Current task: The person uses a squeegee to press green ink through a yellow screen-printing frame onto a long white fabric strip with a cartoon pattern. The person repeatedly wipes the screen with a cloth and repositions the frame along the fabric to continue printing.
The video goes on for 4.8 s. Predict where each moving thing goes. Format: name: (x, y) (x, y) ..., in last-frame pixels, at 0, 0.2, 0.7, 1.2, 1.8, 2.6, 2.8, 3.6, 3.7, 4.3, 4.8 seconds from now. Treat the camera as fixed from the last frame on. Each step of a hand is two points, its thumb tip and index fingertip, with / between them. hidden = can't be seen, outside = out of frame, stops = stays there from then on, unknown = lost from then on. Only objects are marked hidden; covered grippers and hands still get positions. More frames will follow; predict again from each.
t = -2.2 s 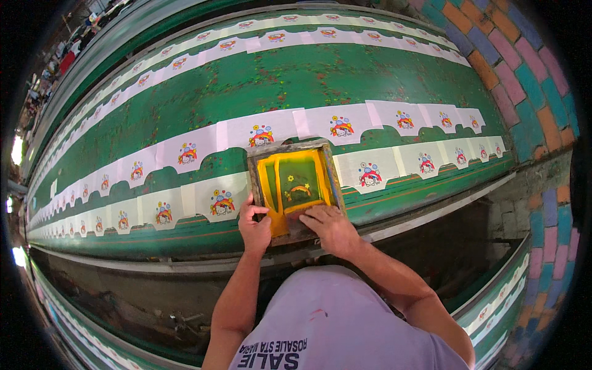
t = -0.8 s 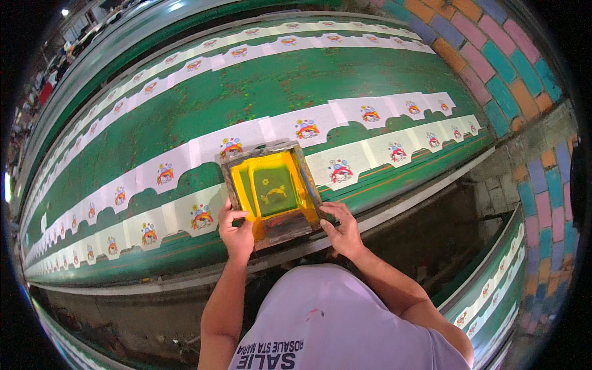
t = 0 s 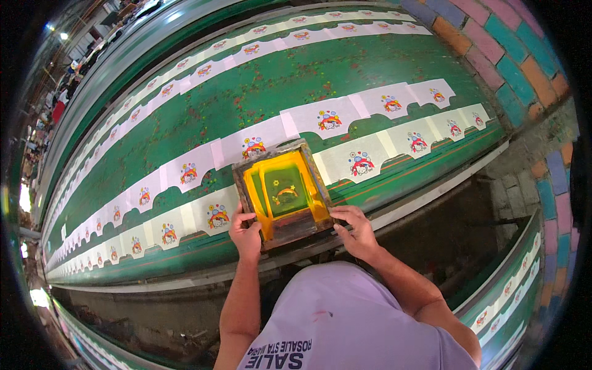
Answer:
wooden screen-printing frame with yellow ink: (283, 194) (283, 191) (285, 191) (286, 192) (288, 192) (286, 187) (285, 188) (355, 161) (356, 161) (349, 164) (355, 164)
small dark squeegee: (292, 224) (292, 224) (292, 208) (295, 219) (278, 163) (293, 218) (312, 209) (312, 209) (312, 209) (367, 187) (362, 162)
left hand: (257, 223)/(252, 216) (256, 221)/(251, 215) (260, 219)/(257, 215) (260, 214)/(258, 205) (261, 215)/(261, 209) (263, 218)/(258, 205) (260, 217)/(257, 207) (324, 194)/(321, 183) (323, 195)/(320, 183) (323, 195)/(322, 187) (332, 193)/(333, 187)
right hand: (335, 228)/(332, 215) (320, 237)/(314, 226) (305, 212)/(292, 205) (315, 233)/(296, 221) (293, 171)/(278, 158) (306, 239)/(295, 223) (330, 221)/(328, 205) (403, 193)/(402, 180) (402, 193)/(402, 182) (375, 194)/(364, 185) (375, 169)/(360, 160)

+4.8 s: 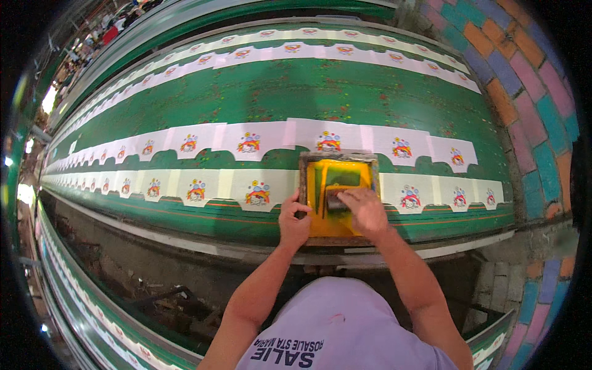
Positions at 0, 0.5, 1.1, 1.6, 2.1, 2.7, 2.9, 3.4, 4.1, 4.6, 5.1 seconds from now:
wooden screen-printing frame with yellow ink: (339, 197) (342, 197) (338, 197) (390, 195) (404, 197) (395, 197) (398, 196) (401, 198) (396, 201) (397, 202) (401, 201)
small dark squeegee: (344, 198) (342, 201) (339, 222) (339, 222) (339, 222) (393, 227) (394, 226) (396, 226) (390, 173) (392, 210) (397, 231)
left hand: (306, 215)/(308, 210) (312, 215)/(312, 212) (308, 211)/(308, 208) (354, 211)/(356, 206) (366, 214)/(368, 207) (366, 215)/(367, 207) (370, 215)/(370, 207) (371, 216)/(373, 210) (368, 219)/(369, 214) (369, 219)/(371, 216) (372, 218)/(374, 215)
right hand: (354, 210)/(342, 195) (355, 209)/(339, 197) (354, 240)/(357, 226) (416, 237)/(421, 225) (433, 236)/(437, 224) (418, 245)/(417, 235) (419, 238)/(413, 226) (419, 240)/(412, 226) (409, 184)/(405, 168) (415, 216)/(408, 206) (415, 245)/(412, 233)

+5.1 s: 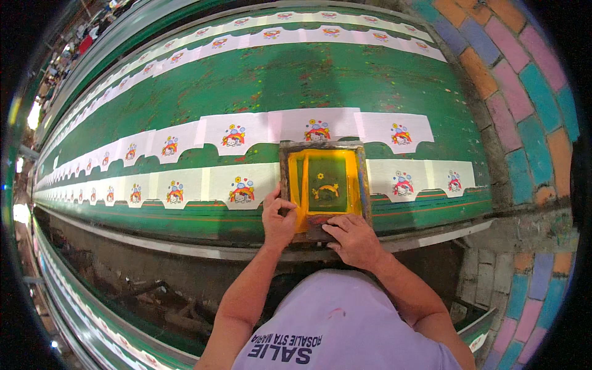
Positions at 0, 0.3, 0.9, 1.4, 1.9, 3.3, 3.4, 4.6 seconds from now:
wooden screen-printing frame with yellow ink: (325, 191) (325, 188) (391, 184) (384, 183) (389, 184) (389, 186) (389, 186) (421, 178)
small dark squeegee: (327, 223) (386, 215) (386, 215) (386, 215) (392, 216) (394, 187) (396, 195) (423, 209)
left hand: (291, 210)/(291, 207) (285, 208)/(285, 204) (355, 203)/(358, 200) (354, 206)/(356, 198) (358, 205)/(359, 200) (361, 206)/(363, 205) (362, 205)/(364, 204) (387, 195)/(389, 193)
right hand: (335, 242)/(328, 229) (356, 233)/(361, 218) (420, 226)/(425, 212) (423, 230)/(427, 219) (409, 227)/(403, 214) (405, 196)/(397, 184) (406, 203)/(398, 192) (441, 220)/(443, 208)

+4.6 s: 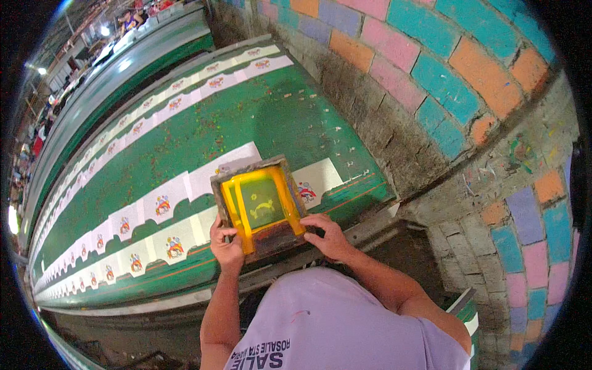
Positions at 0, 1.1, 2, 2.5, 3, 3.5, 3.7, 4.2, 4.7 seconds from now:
wooden screen-printing frame with yellow ink: (262, 207) (295, 196) (304, 193) (304, 190) (302, 188) (308, 240) (322, 277) (390, 297) (390, 251)
small dark squeegee: (273, 237) (314, 218) (293, 170) (309, 209) (339, 230) stops
left hand: (238, 235)/(233, 233) (271, 228)/(267, 223) (284, 217)/(284, 217) (287, 215)/(284, 212) (287, 216)/(281, 210) (324, 279)/(317, 285) (353, 304)/(348, 315) (421, 304)/(423, 313) (421, 269)/(421, 277)
right hand: (306, 239)/(303, 225) (319, 228)/(308, 221) (306, 172)/(291, 166) (329, 208)/(311, 204) (341, 191)/(332, 177) (348, 176)/(336, 166) (345, 178)/(331, 167) (334, 180)/(322, 168) (336, 183)/(326, 177)

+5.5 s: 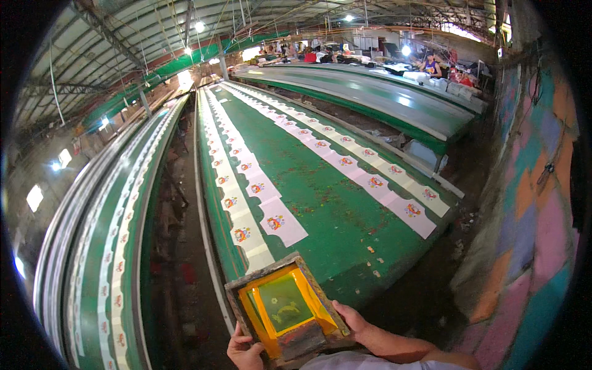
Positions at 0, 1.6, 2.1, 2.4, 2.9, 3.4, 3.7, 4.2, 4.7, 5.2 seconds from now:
wooden screen-printing frame with yellow ink: (288, 310) (409, 217) (437, 189) (437, 185) (439, 178) (440, 185) (442, 201) (450, 223) (426, 204) (423, 206)
small dark squeegee: (302, 339) (302, 339) (302, 339) (302, 339) (302, 339) (302, 339) (302, 339) (302, 339) (302, 339) (436, 186)
left hand: (261, 343)/(251, 338) (400, 241)/(399, 236) (439, 198)/(441, 200) (440, 196)/(440, 198) (446, 191)/(444, 189) (454, 200)/(449, 197) (458, 221)/(453, 220) (471, 230)/(470, 232) (444, 211)/(444, 211) (441, 213)/(441, 214)
right hand: (331, 304)/(315, 311) (436, 213)/(427, 217) (451, 185)/(446, 189) (451, 176)/(445, 177) (448, 165)/(441, 168) (441, 167)/(434, 170) (440, 179)/(433, 182) (441, 200)/(433, 205) (416, 184)/(410, 187) (435, 179)/(433, 180)

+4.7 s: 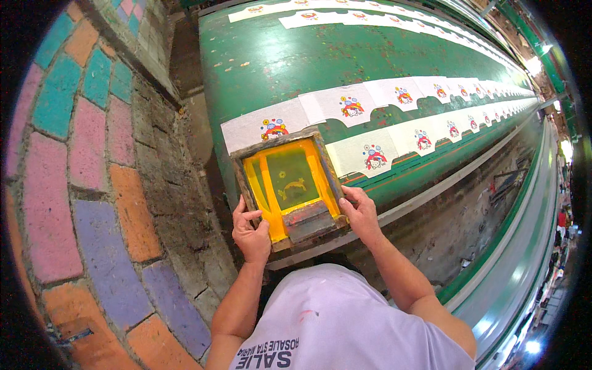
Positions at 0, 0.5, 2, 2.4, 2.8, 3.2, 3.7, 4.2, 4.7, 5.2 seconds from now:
wooden screen-printing frame with yellow ink: (290, 190) (292, 188) (292, 187) (294, 187) (295, 188) (294, 187) (294, 185) (296, 184) (361, 161) (368, 158)
small dark squeegee: (307, 219) (306, 219) (292, 182) (275, 156) (298, 188) (290, 158) (302, 213) (360, 191) stops
left hand: (264, 220)/(260, 213) (266, 217)/(262, 212) (258, 212)/(252, 200) (260, 210)/(252, 196) (262, 209)/(252, 195) (259, 210)/(252, 196) (262, 210)/(254, 195) (263, 214)/(259, 203) (331, 189)/(330, 181) (334, 190)/(333, 181)
right hand: (342, 201)/(341, 187) (326, 234)/(321, 217) (304, 194)/(289, 183) (290, 170)/(269, 158) (304, 197)/(293, 199) (303, 169)/(285, 160) (312, 227)/(295, 217) (343, 218)/(345, 202) (400, 192)/(402, 179) (410, 194)/(411, 181)

